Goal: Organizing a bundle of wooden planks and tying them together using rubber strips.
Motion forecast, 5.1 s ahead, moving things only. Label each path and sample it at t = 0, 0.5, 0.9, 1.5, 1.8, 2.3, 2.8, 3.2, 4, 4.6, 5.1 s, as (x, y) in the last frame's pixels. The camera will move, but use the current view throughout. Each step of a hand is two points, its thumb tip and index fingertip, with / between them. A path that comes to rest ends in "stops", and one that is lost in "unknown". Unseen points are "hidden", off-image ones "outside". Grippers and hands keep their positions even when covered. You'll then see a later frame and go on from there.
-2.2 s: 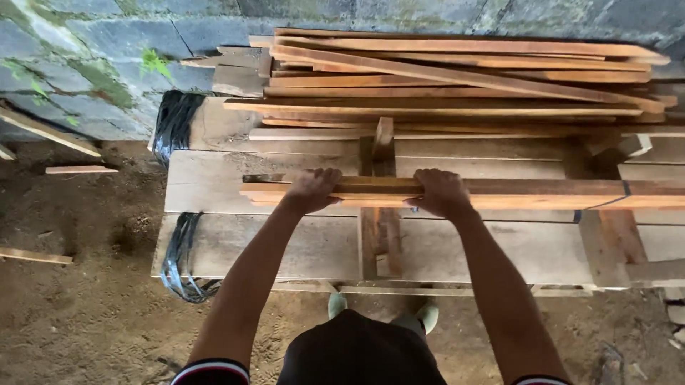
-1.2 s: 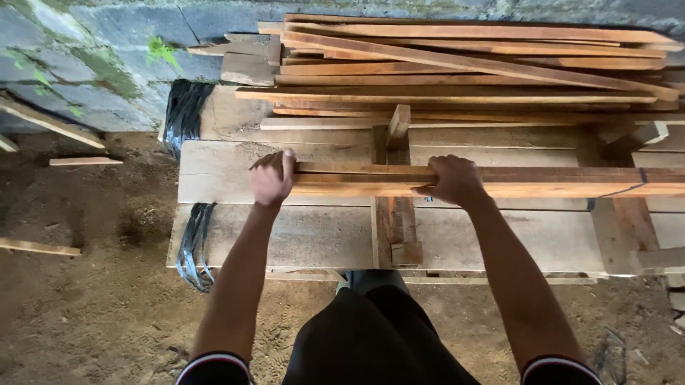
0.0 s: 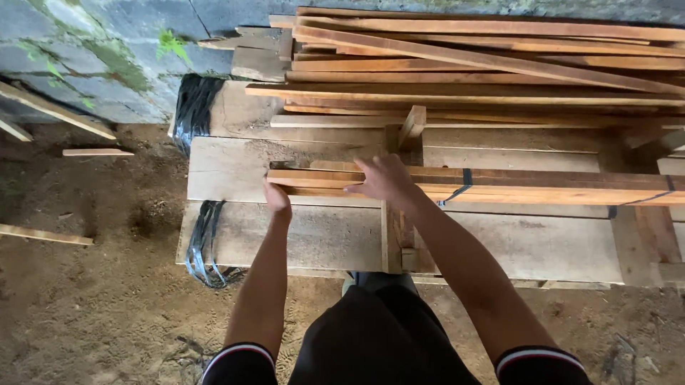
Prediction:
tied bundle of wooden planks: (550, 187) (551, 189) (554, 188) (547, 183) (549, 190) (544, 190) (507, 181) (509, 183) (516, 200) (510, 190) (504, 184)
left hand: (269, 169)/(273, 162) (268, 172)/(276, 165) (271, 159)/(276, 160) (355, 157)/(347, 163) (355, 163)/(346, 169) (362, 170)/(349, 166) (452, 196)/(460, 157) (459, 197)/(457, 169) (464, 209)/(457, 181) (468, 194)/(463, 167) (432, 196)/(463, 166)
right hand: (349, 192)/(359, 165) (344, 195)/(361, 170) (344, 189)/(362, 165) (355, 182)/(353, 157) (366, 192)/(363, 166) (496, 197)/(499, 176) (578, 197)/(584, 174) (574, 200)/(578, 178) (589, 216)/(591, 193) (567, 200)/(579, 172) (571, 202)/(580, 170)

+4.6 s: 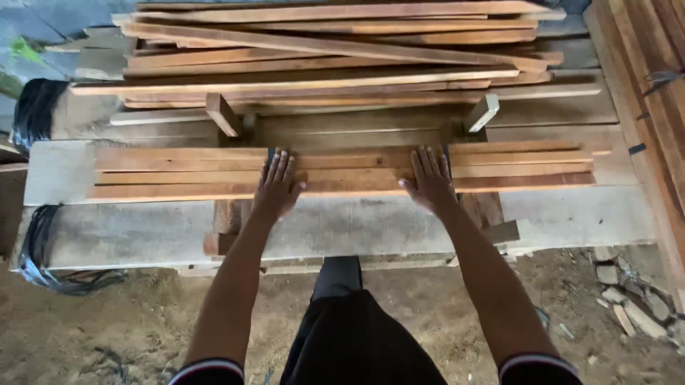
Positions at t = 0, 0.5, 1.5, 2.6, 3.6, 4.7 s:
tied bundle of wooden planks: (345, 172) (345, 166) (346, 132) (353, 132) (349, 132) (347, 177)
left hand: (303, 180)/(292, 153) (283, 185)/(296, 152) (279, 131)/(280, 128) (313, 135)/(324, 114) (299, 147)/(299, 118) (295, 190)/(296, 165)
right hand: (402, 178)/(413, 148) (418, 180)/(412, 147) (430, 128)/(432, 119) (374, 132)/(371, 113) (426, 144)/(424, 108) (433, 185)/(429, 157)

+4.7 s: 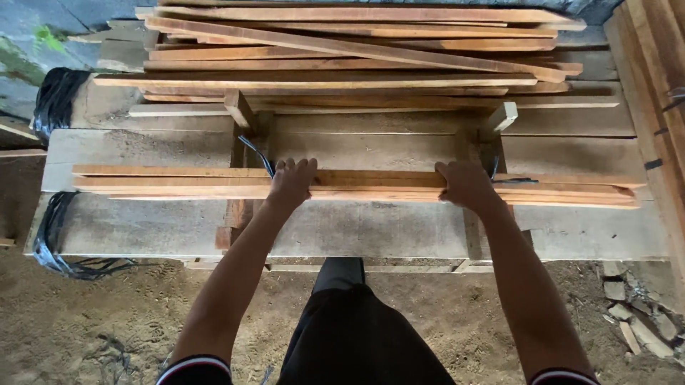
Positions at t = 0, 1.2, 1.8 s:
tied bundle of wooden planks: (356, 185) (363, 168) (362, 159)
left hand: (304, 196)/(306, 171) (318, 196)/(317, 157) (321, 188)/(317, 148)
right hand: (442, 196)/(439, 167) (424, 197)/(429, 157) (415, 195)/(429, 147)

